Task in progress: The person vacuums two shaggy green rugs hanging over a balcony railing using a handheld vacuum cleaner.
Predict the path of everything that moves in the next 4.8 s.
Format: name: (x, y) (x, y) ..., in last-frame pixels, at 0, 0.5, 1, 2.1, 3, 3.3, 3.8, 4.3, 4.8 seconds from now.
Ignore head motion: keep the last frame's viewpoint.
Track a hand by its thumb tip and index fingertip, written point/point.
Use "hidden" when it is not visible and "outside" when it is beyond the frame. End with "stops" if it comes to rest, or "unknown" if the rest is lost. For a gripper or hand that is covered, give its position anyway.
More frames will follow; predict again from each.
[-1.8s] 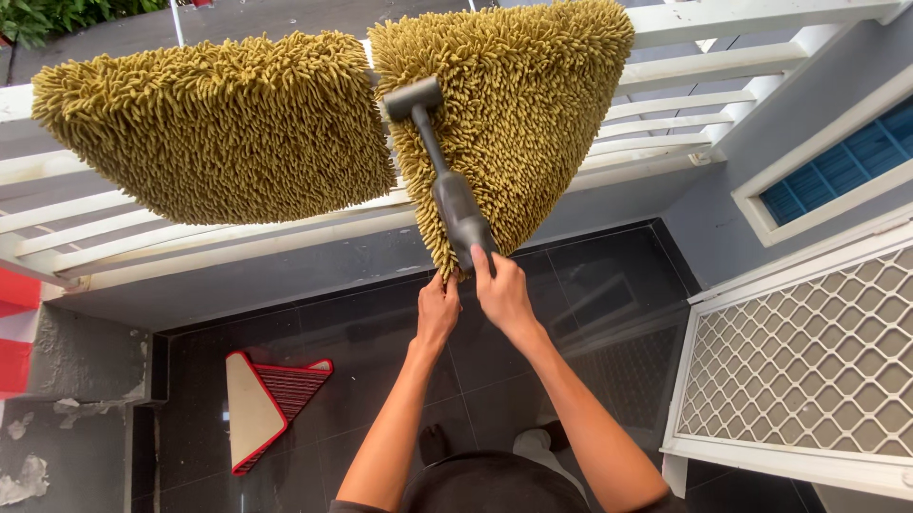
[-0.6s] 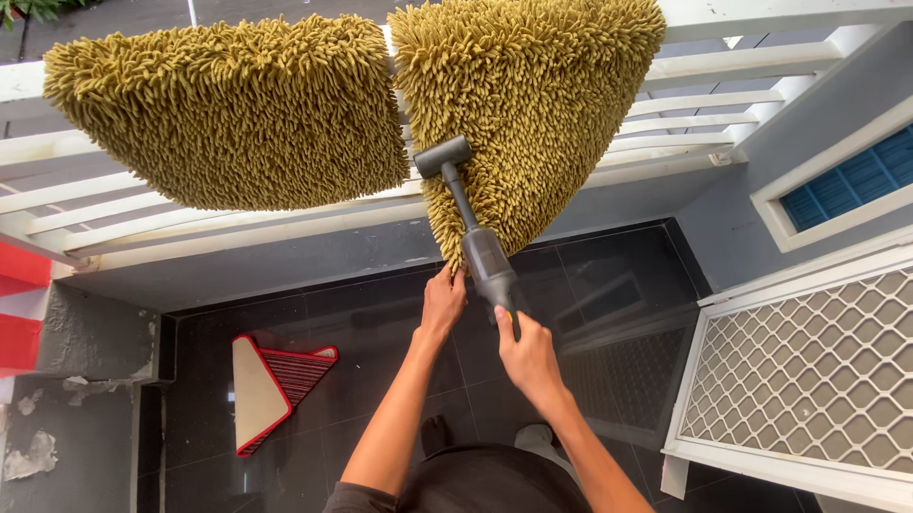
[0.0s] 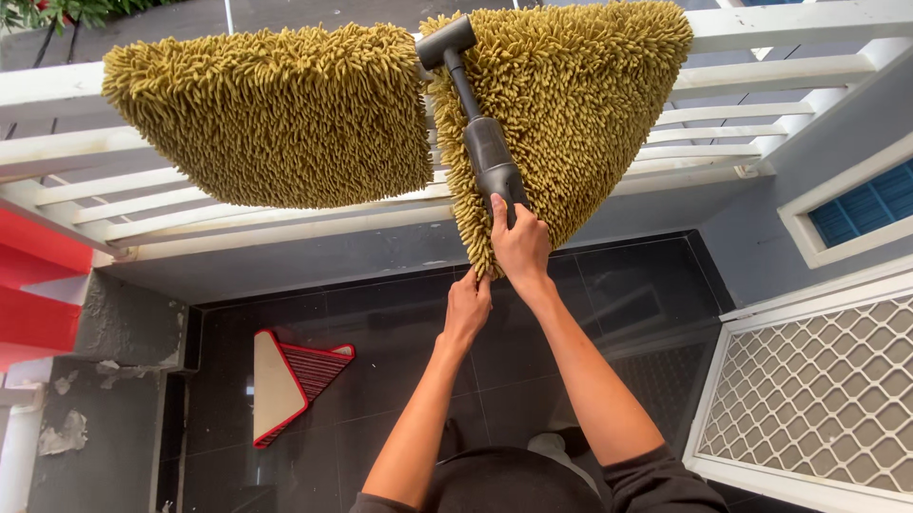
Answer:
gray handheld vacuum cleaner: (485, 143) (510, 266) (486, 166) (494, 188) (513, 273) (511, 190) (517, 290) (523, 246) (518, 282)
right hand: (495, 199)/(507, 225) (525, 327)/(529, 346) (497, 221)/(510, 247) (515, 240)/(523, 267) (539, 328)/(538, 361) (534, 237)/(527, 270) (548, 339)/(545, 374) (547, 293)/(540, 328) (545, 332)/(545, 367)

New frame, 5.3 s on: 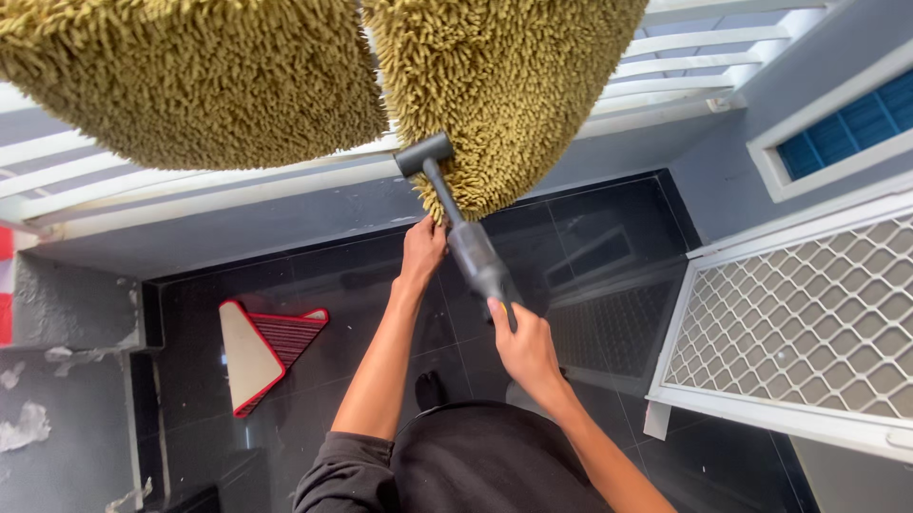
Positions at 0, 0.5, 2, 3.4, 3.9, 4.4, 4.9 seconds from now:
gray handheld vacuum cleaner: (469, 245) (465, 220) (489, 278) (475, 230) (487, 289) (457, 190) (480, 253)
shaggy olive-green rug: (499, 71) (506, 82) (495, 81) (500, 101) (487, 101) (505, 101) (494, 103)
right hand: (493, 301)/(510, 330) (485, 276)/(498, 299) (528, 329)/(526, 367) (498, 282)/(499, 319) (516, 346)/(523, 381) (474, 251)/(492, 274) (508, 305)/(515, 339)

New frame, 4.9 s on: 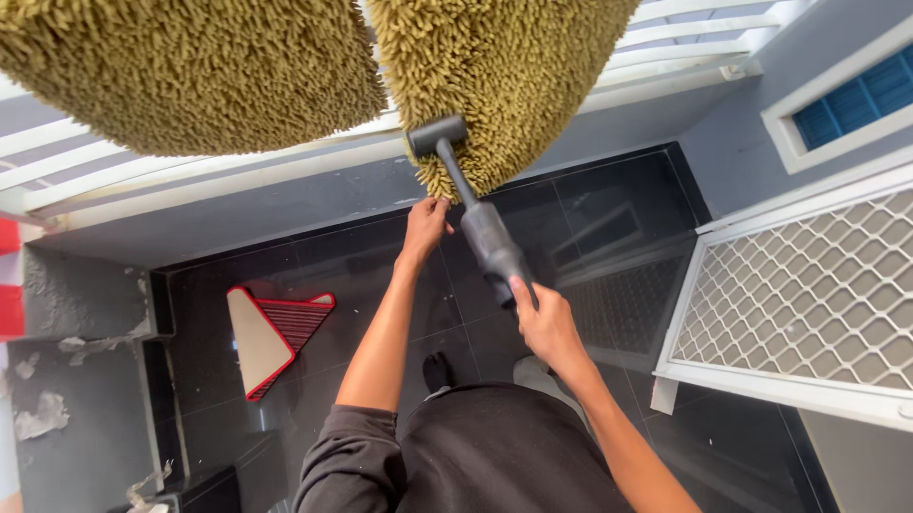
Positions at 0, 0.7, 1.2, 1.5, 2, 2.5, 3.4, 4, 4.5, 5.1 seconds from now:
gray handheld vacuum cleaner: (484, 227) (493, 210) (499, 275) (502, 278) (463, 188) (493, 252) (491, 256) (493, 281) (496, 231) (517, 280)
shaggy olive-green rug: (492, 68) (504, 76) (480, 80) (488, 83) (504, 89) (480, 92) (482, 101) (480, 83) (494, 99) (482, 91)
left hand: (444, 198)/(448, 208) (466, 195)/(464, 212) (446, 204)/(452, 211) (449, 200)/(452, 214) (445, 196)/(450, 211) (453, 194)/(457, 208) (451, 196)/(457, 206) (443, 197)/(449, 207) (450, 183)/(452, 195) (448, 186)/(450, 196)
right hand: (514, 279)/(522, 313) (531, 257)/(525, 294) (550, 321)/(549, 358) (532, 338)/(538, 366) (489, 245)/(503, 273) (534, 308)/(535, 343) (527, 319)/(523, 354) (542, 337)/(535, 373) (537, 278)/(530, 312) (570, 343)/(566, 382)

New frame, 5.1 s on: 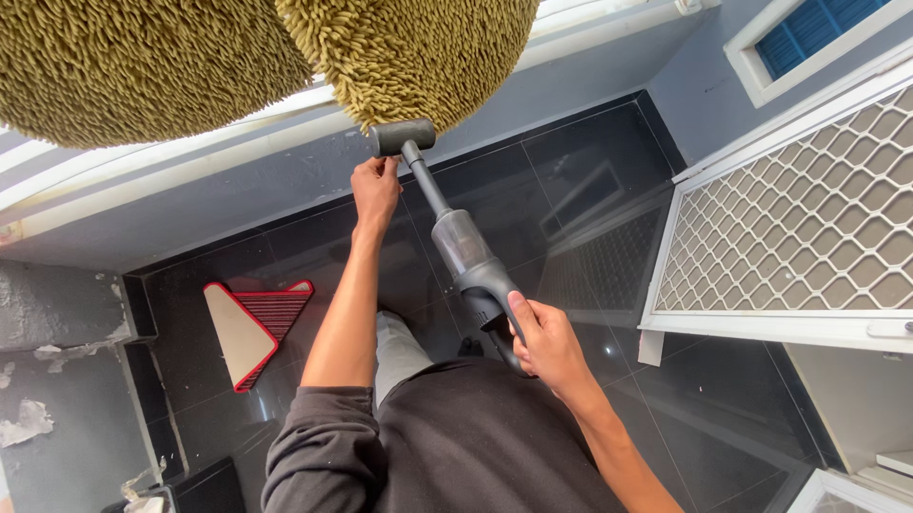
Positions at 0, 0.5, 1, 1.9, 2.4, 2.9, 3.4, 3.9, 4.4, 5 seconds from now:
gray handheld vacuum cleaner: (458, 239) (417, 198) (439, 228) (427, 208) (396, 147) (417, 187) (441, 246) (426, 203) (442, 241) (437, 171)
shaggy olive-green rug: (414, 50) (415, 34) (408, 24) (402, 9) outside outside (408, 4) outside (419, 6) (422, 10)
right hand: (516, 296)/(517, 336) (457, 248)/(462, 284) (498, 273)/(499, 311) (469, 260)/(484, 299) (422, 199)/(447, 224) (466, 230)/(469, 267) (506, 287)/(501, 326) (483, 236)/(474, 272) (508, 279)/(502, 318) (474, 214)/(466, 249)

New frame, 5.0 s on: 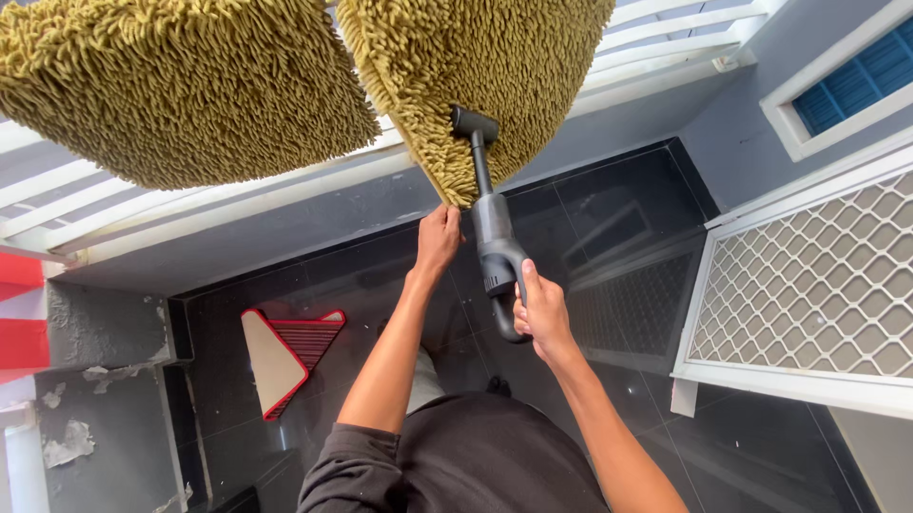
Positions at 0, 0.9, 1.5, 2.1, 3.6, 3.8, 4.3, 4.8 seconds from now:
gray handheld vacuum cleaner: (492, 222) (474, 230) (476, 232) (472, 226) (460, 133) (467, 157) (484, 246) (455, 101)
shaggy olive-green rug: (478, 74) (477, 69) (479, 42) (490, 43) (485, 45) (483, 41) (480, 44) (483, 37)
left hand: (452, 204)/(457, 220) (427, 199)/(435, 199) (443, 191)/(446, 191) (435, 200)/(439, 213) (441, 207)/(446, 218) stops
right hand: (528, 264)/(519, 298) (504, 275)/(511, 313) (522, 277)/(525, 312) (503, 270)/(513, 299) (478, 182)/(489, 210) (487, 207)/(494, 241) (510, 302)/(521, 333) (470, 158)/(481, 186)

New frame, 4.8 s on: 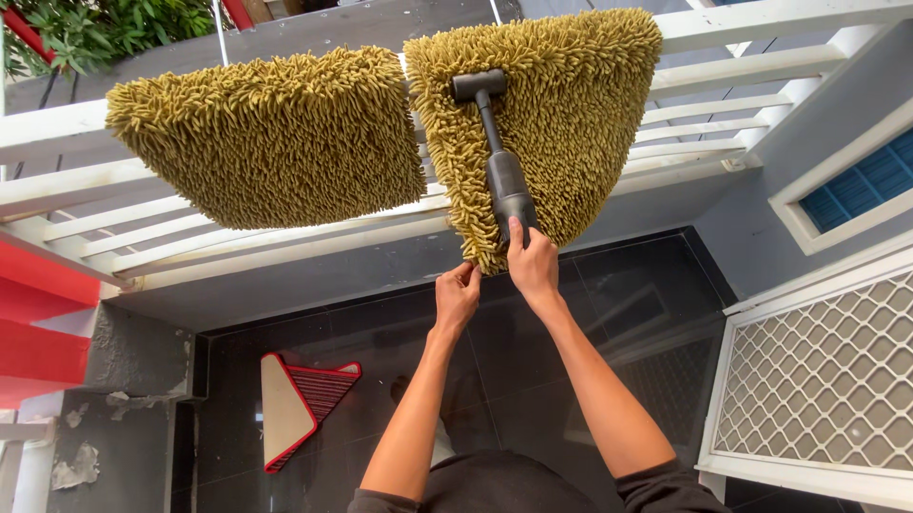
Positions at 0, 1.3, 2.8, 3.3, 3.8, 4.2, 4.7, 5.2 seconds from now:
gray handheld vacuum cleaner: (504, 174) (502, 165) (502, 183) (518, 265) (511, 257) (492, 181) (515, 287) (479, 168)
right hand: (513, 221)/(519, 246) (512, 212)/(517, 239) (504, 227)/(512, 251) (534, 316)/(539, 338) (515, 311)/(526, 333) (494, 229)/(505, 250) (522, 349)/(543, 367) (479, 223)/(500, 237)

